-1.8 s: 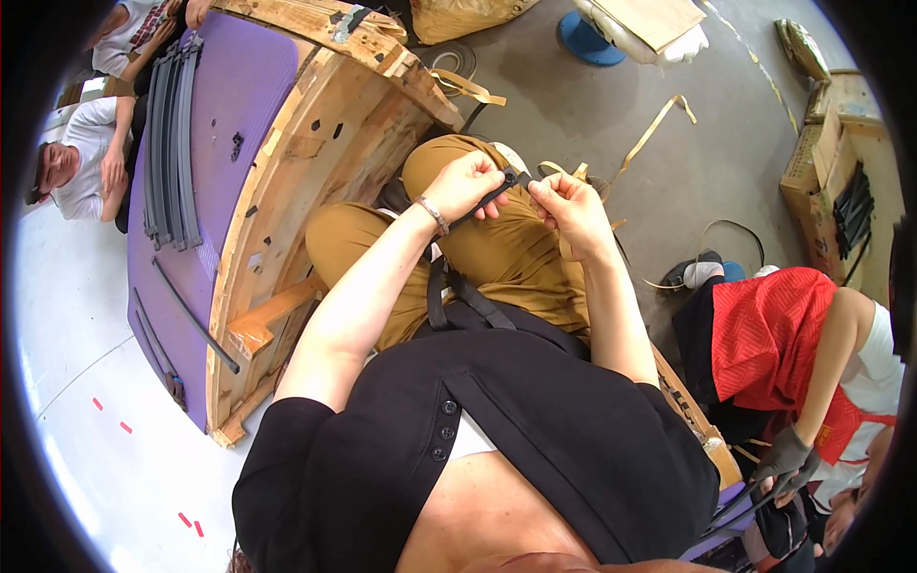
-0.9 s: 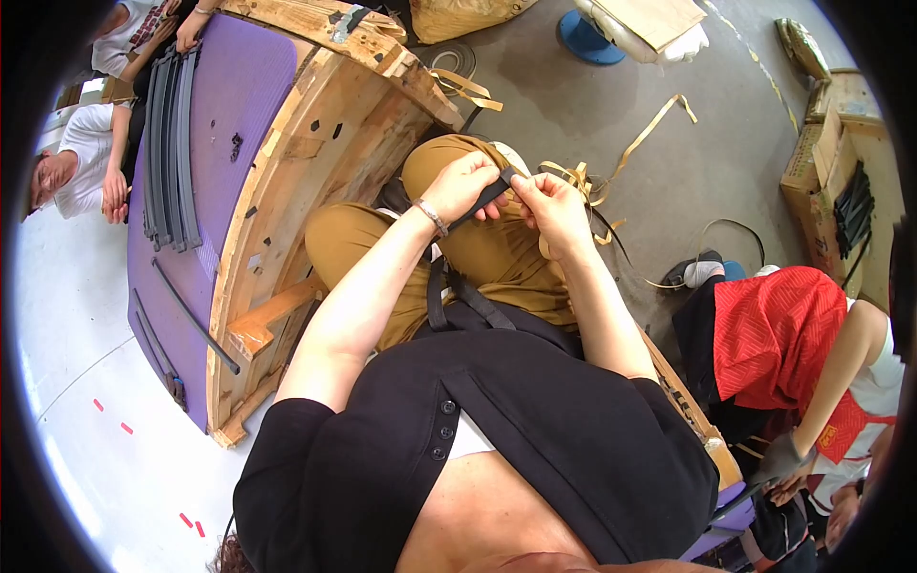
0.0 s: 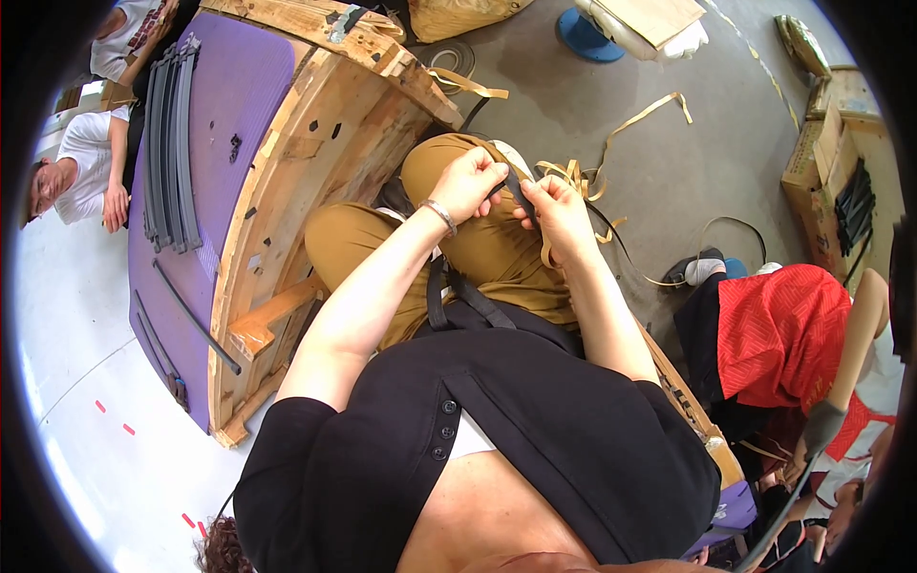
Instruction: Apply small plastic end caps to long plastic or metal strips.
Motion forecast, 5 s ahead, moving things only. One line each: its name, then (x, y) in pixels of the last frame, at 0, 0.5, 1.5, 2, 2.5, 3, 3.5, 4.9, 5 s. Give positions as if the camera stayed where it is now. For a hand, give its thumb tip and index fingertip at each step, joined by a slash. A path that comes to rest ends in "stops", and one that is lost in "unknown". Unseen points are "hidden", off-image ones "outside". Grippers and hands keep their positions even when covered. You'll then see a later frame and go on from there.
long dark gray strip: (484, 199) (497, 186) (499, 186) (455, 128) (122, 271) (407, 228) (419, 228) (392, 256) (392, 256)
black tape with yellow backing: (521, 198) (518, 183) (519, 176) (526, 180) (587, 187) (606, 157) (567, 169) stops
left hand: (504, 166)/(495, 178) (506, 167)/(492, 179) (508, 167)/(503, 178) (458, 112)/(454, 126) unknown
right hand: (524, 181)/(529, 193) (515, 184)/(515, 186) (516, 181)/(517, 185) (521, 175)/(521, 179) (587, 153)/(582, 157) (616, 145)/(611, 151) (570, 144)/(563, 148) (575, 161)/(578, 177) (573, 161)/(576, 177)

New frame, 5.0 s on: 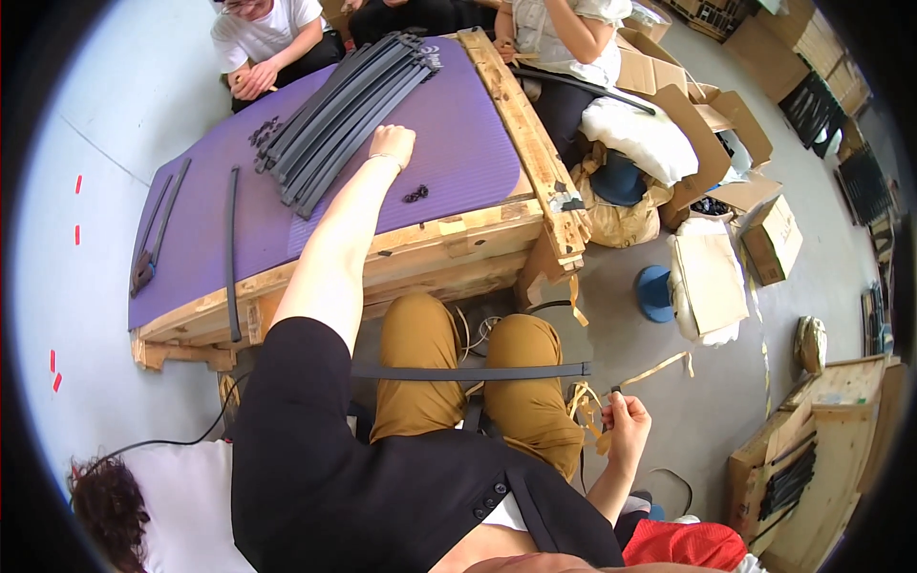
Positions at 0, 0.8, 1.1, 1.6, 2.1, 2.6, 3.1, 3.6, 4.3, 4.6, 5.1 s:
long dark gray strip: (451, 372) (550, 364) (561, 364) (561, 363) (561, 361) (559, 363) (559, 363) (445, 371) (471, 370) (466, 372) (460, 370)
black tape with yellow backing: (613, 395) (602, 392) (602, 393) (598, 387) (587, 392) (598, 369) (597, 371) (595, 374) (607, 381) (599, 378) (591, 375)
left hand: (407, 142)/(409, 145) (561, 361)/(558, 360) (580, 363)/(574, 358) (579, 358)/(578, 354) (570, 373)/(579, 357) (572, 373)/(580, 358) (576, 373)/(580, 359) (576, 371)/(581, 359) (581, 373)/(584, 360) (576, 374)/(578, 360) (575, 371)/(575, 359)
right hand: (619, 392)/(613, 403) (599, 394)/(593, 401) (597, 394)/(591, 400) (593, 387)/(587, 393) (594, 364)/(593, 363) (587, 362)/(586, 362) (585, 364)/(586, 365) (586, 365)/(592, 366) (600, 369)/(595, 373) (591, 366)/(587, 369) (582, 363)/(579, 368)

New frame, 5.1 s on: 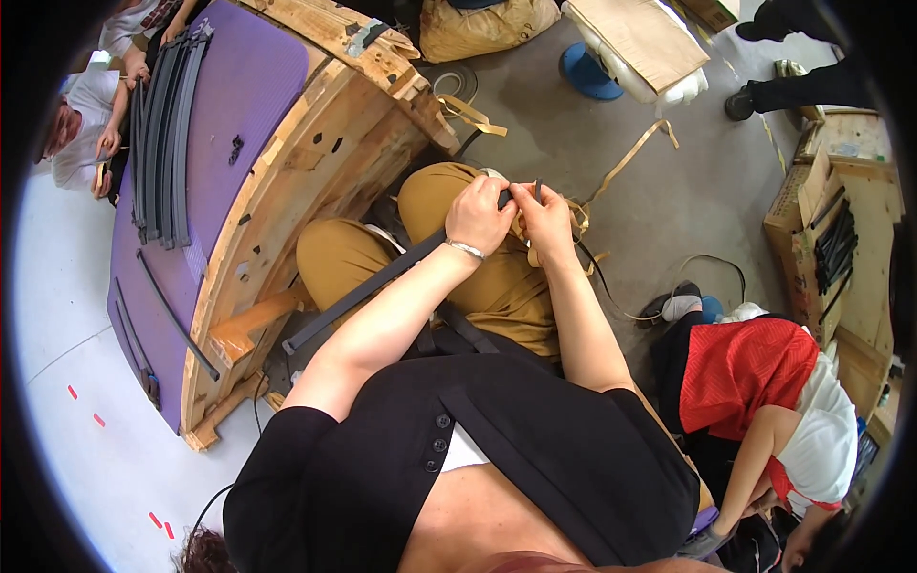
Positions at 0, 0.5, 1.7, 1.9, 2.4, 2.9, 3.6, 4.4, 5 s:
long dark gray strip: (397, 266) (501, 195) (503, 200) (505, 197) (509, 198) (509, 202) (458, 235) stops
black tape with yellow backing: (539, 193) (542, 193) (539, 194) (538, 190) (557, 205) (543, 217) (520, 204) (516, 201) (514, 198)
left hand: (513, 199)/(503, 186) (501, 202)/(495, 196) (503, 203)/(504, 211) (503, 200)/(504, 210) (504, 199)/(502, 211) (503, 193)/(495, 193) (506, 180)/(502, 184) stops
right hand: (519, 185)/(521, 192) (519, 185)/(523, 196) (516, 195)/(515, 196) (513, 197)/(513, 199) (528, 202)/(528, 200) (523, 215)/(547, 218) (536, 212)/(532, 230) (526, 215)/(543, 238) (521, 211)/(539, 231)

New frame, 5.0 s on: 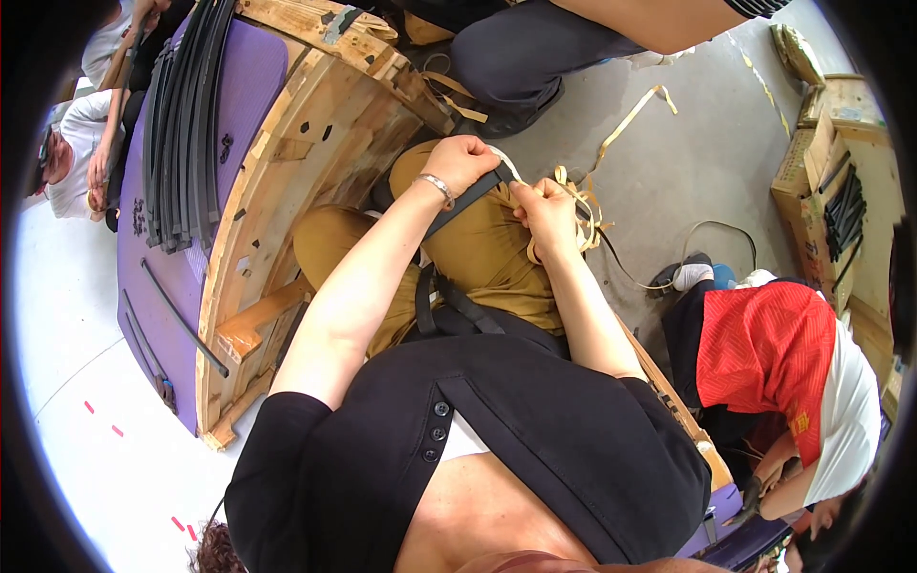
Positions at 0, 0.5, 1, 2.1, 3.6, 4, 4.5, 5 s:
long dark gray strip: (451, 211) (447, 217) (489, 159) (389, 268) (446, 272) (445, 258) stops
black tape with yellow backing: (507, 169) (510, 171) (511, 167) (489, 158) (522, 199) (534, 199) (527, 162) (527, 164)
left hand: (497, 158)/(492, 162) (501, 168)/(495, 174) (484, 151)/(481, 153) (462, 146)/(460, 160) (505, 165)/(505, 157) (494, 155)/(504, 155) (493, 159)/(502, 145) (494, 152)/(503, 143)
right hand: (515, 181)/(535, 200) (514, 179)/(532, 197) (510, 174)/(509, 173) (476, 156)/(479, 160) (507, 166)/(507, 165) (527, 161)/(521, 162) (515, 163)/(520, 158) (512, 166)/(517, 163)

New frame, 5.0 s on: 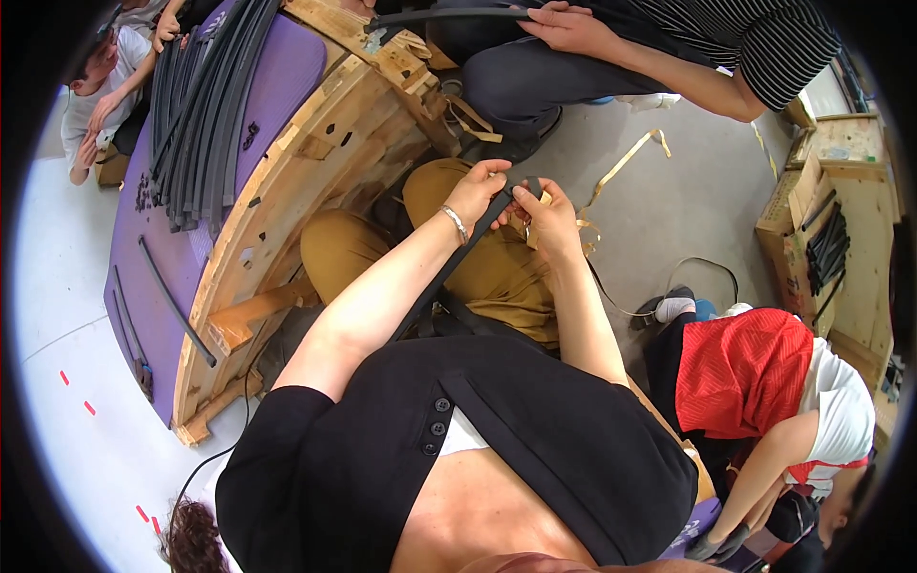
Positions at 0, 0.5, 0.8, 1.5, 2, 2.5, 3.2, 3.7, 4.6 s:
long dark gray strip: (447, 268) (448, 269) (448, 272) (477, 249) (351, 207) (177, 270) (159, 263) (157, 272) (169, 310)
black tape with yellow backing: (532, 188) (527, 182) (537, 185) (557, 195) (562, 215) (558, 222) (556, 224) (553, 217) (467, 233)
small black plastic end cap: hidden hidden hidden hidden (421, 69) (119, 171) (132, 219) (140, 237) (135, 246)
left hand: (502, 174)/(510, 168) (499, 174)/(505, 170) (504, 176)/(511, 168) (461, 281)/(450, 247) (366, 216)/(347, 209) (179, 232)/(176, 243) (175, 258)/(170, 265) (169, 280)/(166, 282) (454, 243)/(444, 229)
right hand: (518, 189)/(522, 186) (512, 182)/(519, 183) (512, 182)/(524, 182) (538, 182)/(553, 185) (556, 165)/(557, 172) (547, 173)/(551, 177) (552, 173)/(551, 180) (546, 179)/(549, 183) (473, 236)/(464, 230)

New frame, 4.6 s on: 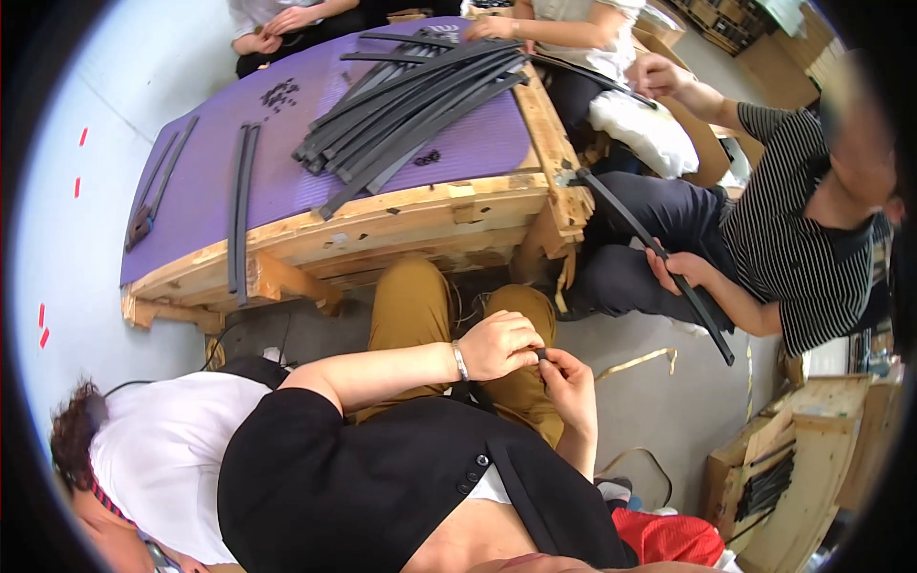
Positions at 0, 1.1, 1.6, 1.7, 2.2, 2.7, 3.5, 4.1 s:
black tape with yellow backing: (543, 358) (533, 366) (548, 355) (546, 343) (558, 346) (556, 344) (540, 344) (534, 351)
left hand: (535, 360)/(534, 346) (525, 354)/(526, 344) (543, 352)/(547, 343) (540, 335)/(540, 325) (559, 335)/(559, 331) (554, 343)/(553, 345) (537, 349)/(535, 345) (521, 322)/(520, 317)
right hand: (543, 362)/(536, 353) (540, 365)/(529, 353) (559, 353)/(553, 330) (560, 347)/(554, 324) (566, 351)/(567, 322) (562, 356)/(561, 331) (558, 356)/(557, 340) (547, 345)/(543, 349)

